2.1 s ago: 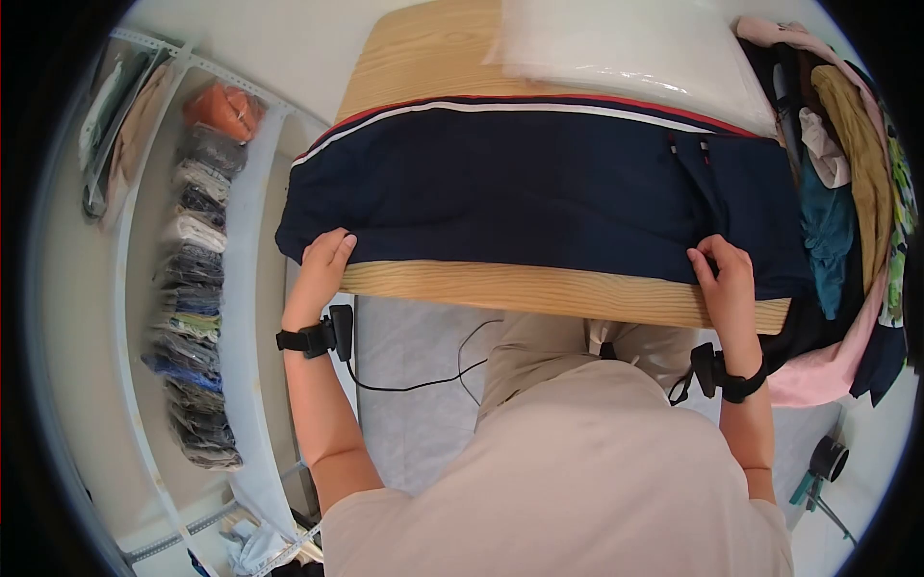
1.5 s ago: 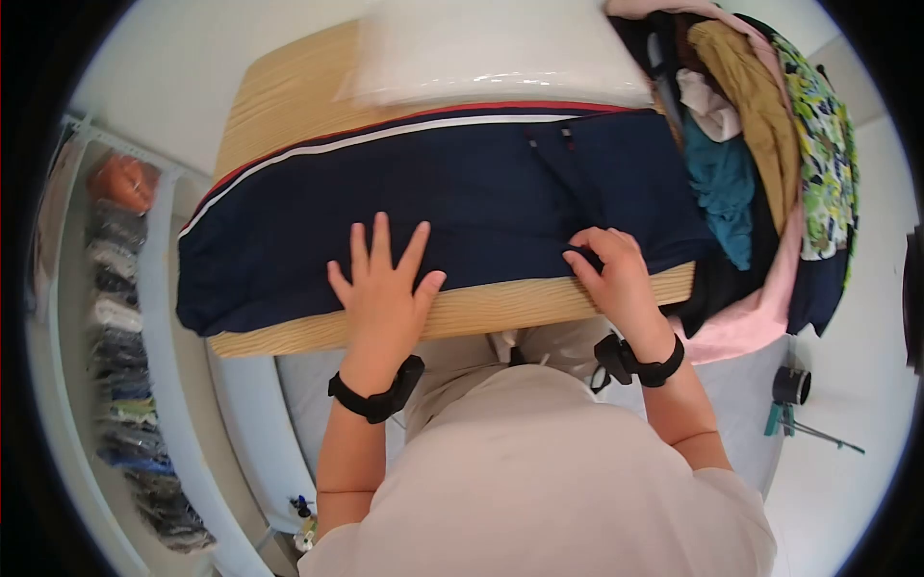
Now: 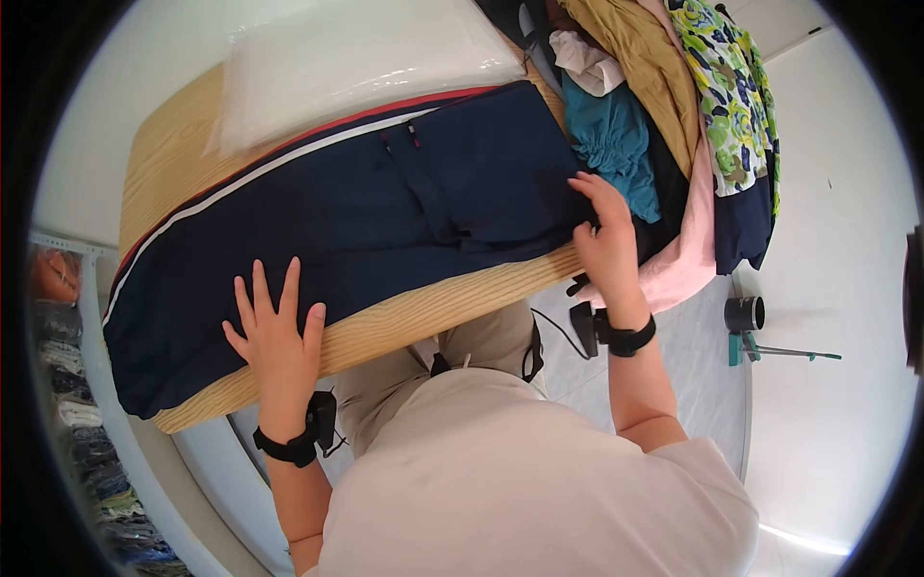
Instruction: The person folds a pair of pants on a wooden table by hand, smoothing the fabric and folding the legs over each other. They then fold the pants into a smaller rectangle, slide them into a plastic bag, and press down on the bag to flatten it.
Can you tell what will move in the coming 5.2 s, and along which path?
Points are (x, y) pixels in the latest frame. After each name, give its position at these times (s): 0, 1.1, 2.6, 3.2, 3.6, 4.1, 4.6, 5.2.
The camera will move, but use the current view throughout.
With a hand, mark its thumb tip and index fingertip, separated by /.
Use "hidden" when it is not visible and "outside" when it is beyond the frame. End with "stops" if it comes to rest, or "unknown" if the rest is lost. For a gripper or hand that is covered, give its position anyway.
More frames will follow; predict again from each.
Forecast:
navy pants with red and white stripes: (354, 224) (338, 235) (326, 235) (308, 239) (305, 249) (312, 247) (249, 267) (246, 277)
right hand: (587, 219)/(578, 182) (517, 184)/(511, 190) (538, 249)/(530, 207) (574, 210)/(568, 204) (603, 204)/(598, 190) (581, 184)/(580, 161) (289, 330)/(246, 309) (422, 295)/(392, 265)

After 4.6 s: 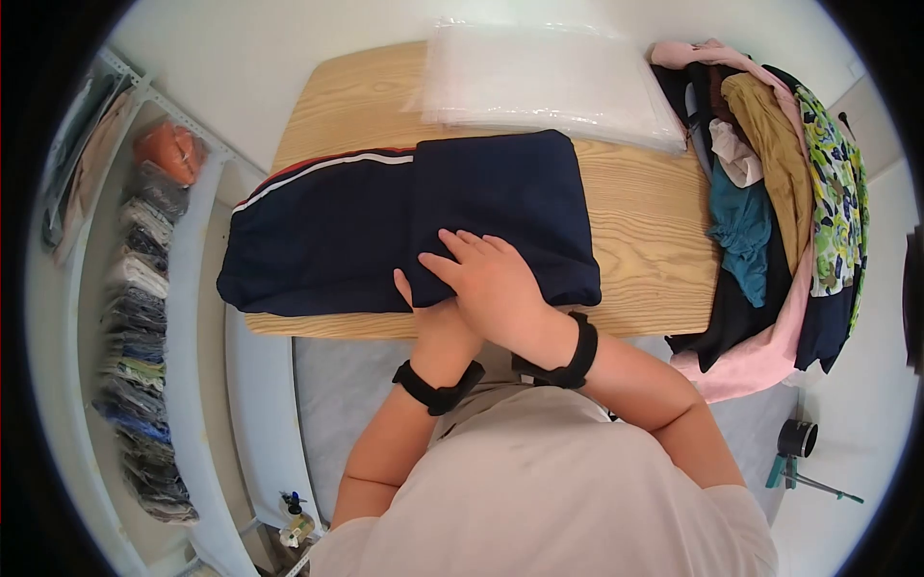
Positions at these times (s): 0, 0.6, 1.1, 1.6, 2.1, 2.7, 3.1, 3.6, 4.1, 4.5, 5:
navy pants with red and white stripes: (440, 219) (440, 225) (430, 229) (429, 223) (437, 229) (425, 232) (422, 227) (420, 228) (414, 225) (399, 230) (404, 224)
left hand: (487, 291)/(476, 251) (393, 255)/(399, 236) (416, 280)/(407, 231) (389, 270)/(390, 221) (384, 265)/(392, 233) (395, 264)/(388, 232) (405, 296)/(398, 251) (391, 292)/(394, 261) (392, 302)/(398, 265) (256, 286)/(220, 292) (215, 252)/(207, 239)
right hand: (460, 285)/(431, 251) (580, 301)/(571, 267) (573, 299)/(542, 275) (565, 292)/(540, 261) (580, 300)/(569, 279) (557, 292)/(545, 272) (534, 297)/(531, 268) (549, 285)/(527, 262) (520, 305)/(505, 260) (446, 295)/(417, 271) (443, 297)/(421, 273)

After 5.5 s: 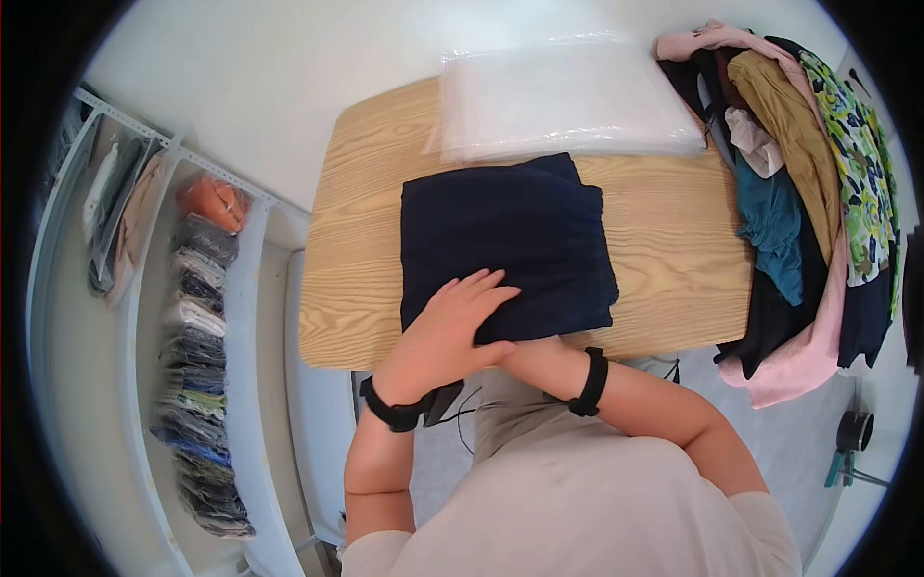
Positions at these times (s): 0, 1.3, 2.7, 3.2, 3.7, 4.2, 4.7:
navy pants with red and white stripes: (505, 248) (492, 259) (573, 256) (683, 290) (686, 272) stops
clear plastic bag: hidden hidden hidden (582, 98) (589, 94) (595, 98) (576, 148)
left hand: (505, 351)/(515, 290) (388, 312)/(385, 287) (593, 353)/(597, 288) (477, 150)/(475, 121) (474, 136)/(477, 120) (481, 140)/(474, 142) (463, 216)/(474, 176)
right hand: (475, 325)/(471, 283) (569, 231)/(567, 245) (607, 282)/(583, 273) (713, 313)/(694, 296) (717, 301)/(697, 285) stops

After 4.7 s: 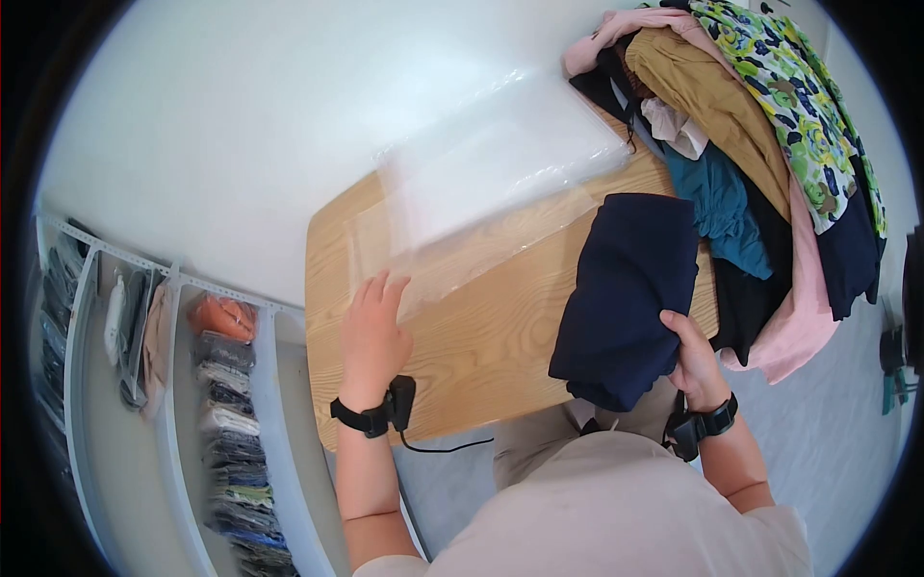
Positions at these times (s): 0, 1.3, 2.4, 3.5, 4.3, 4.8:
navy pants with red and white stripes: (628, 299) (716, 298) (606, 339) (540, 367) (544, 358) (494, 293)
clear plastic bag: (469, 228) (483, 294) (456, 316) (403, 288) (434, 283) (461, 267)
left hand: (402, 311)/(401, 276) (476, 401)/(474, 372) (436, 369)/(435, 329) (425, 356)/(430, 296) (449, 359)/(450, 304) (519, 453)/(549, 431)
right hand: (664, 313)/(644, 303) (752, 332)/(737, 300) (651, 372)/(638, 319) (544, 354)/(532, 328) (553, 358)/(552, 328) (528, 323)/(533, 268)

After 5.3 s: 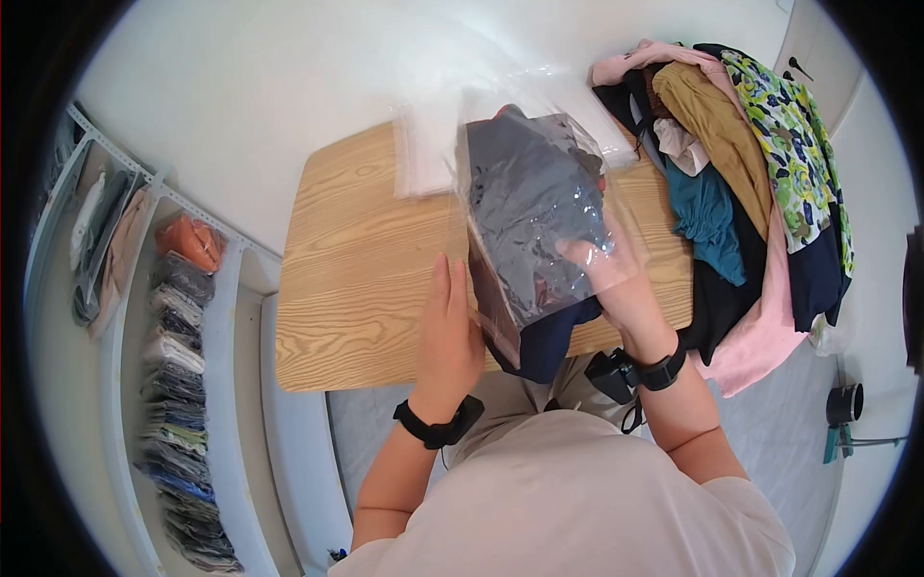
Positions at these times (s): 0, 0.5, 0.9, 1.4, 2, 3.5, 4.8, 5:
navy pants with red and white stripes: (531, 238) (539, 234) (514, 248) (469, 282) (479, 270) (487, 284) (470, 281) (470, 279)
clear plastic bag: (534, 209) (529, 199) (479, 234) (454, 262) (458, 260) (472, 274) (472, 290) (470, 290)
left hand: (464, 321)/(459, 262) (477, 332)/(480, 317) (512, 390)/(510, 390) (512, 427)/(504, 429) (463, 377)/(457, 354) (548, 381)/(557, 346) (527, 387)/(525, 354) (503, 382)/(500, 345)
right hand: (569, 237)/(580, 208) (581, 232)/(568, 211) (541, 239)/(543, 213) (470, 253)/(489, 211) (473, 327)/(460, 304) (566, 311)/(564, 312) (510, 271)/(493, 269) (536, 260)/(496, 263)

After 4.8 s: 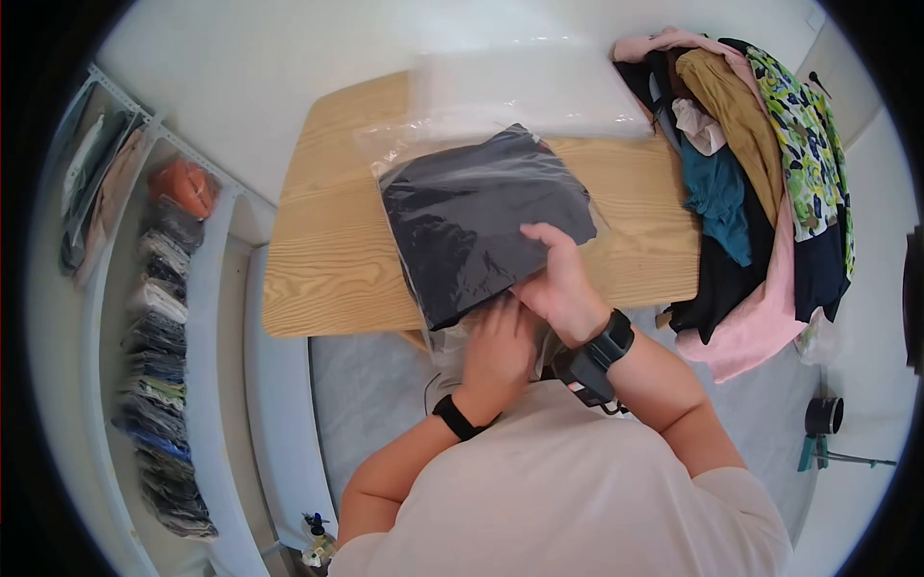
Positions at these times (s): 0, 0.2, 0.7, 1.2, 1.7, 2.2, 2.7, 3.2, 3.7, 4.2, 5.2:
navy pants with red and white stripes: (484, 221) (483, 220) (482, 220) (447, 211) (453, 216) (451, 215) (462, 200) (462, 203) (461, 197) (441, 205) (435, 211)
clear plastic bag: (484, 231) (481, 232) (482, 240) (459, 243) (465, 247) (466, 247) (473, 240) (473, 242) (469, 237) (452, 247) (448, 248)
left hand: (531, 341)/(533, 305) (507, 333)/(508, 292) (516, 340)/(519, 311) (518, 354)/(515, 319) (548, 351)/(539, 307) (553, 348)/(552, 316) (544, 350)/(547, 335) (492, 416)/(501, 394) (406, 336)/(413, 349) (402, 349)/(408, 367) (435, 350)/(445, 368)
right hand: (528, 213)/(508, 211) (554, 206)/(511, 207) (524, 228)/(497, 227) (478, 214)/(453, 211) (487, 218)/(465, 216) (493, 214)/(465, 215) (501, 198)/(470, 194) (485, 218)/(464, 216) (441, 247)/(427, 242) (475, 242)/(461, 256) (475, 152)/(475, 141)

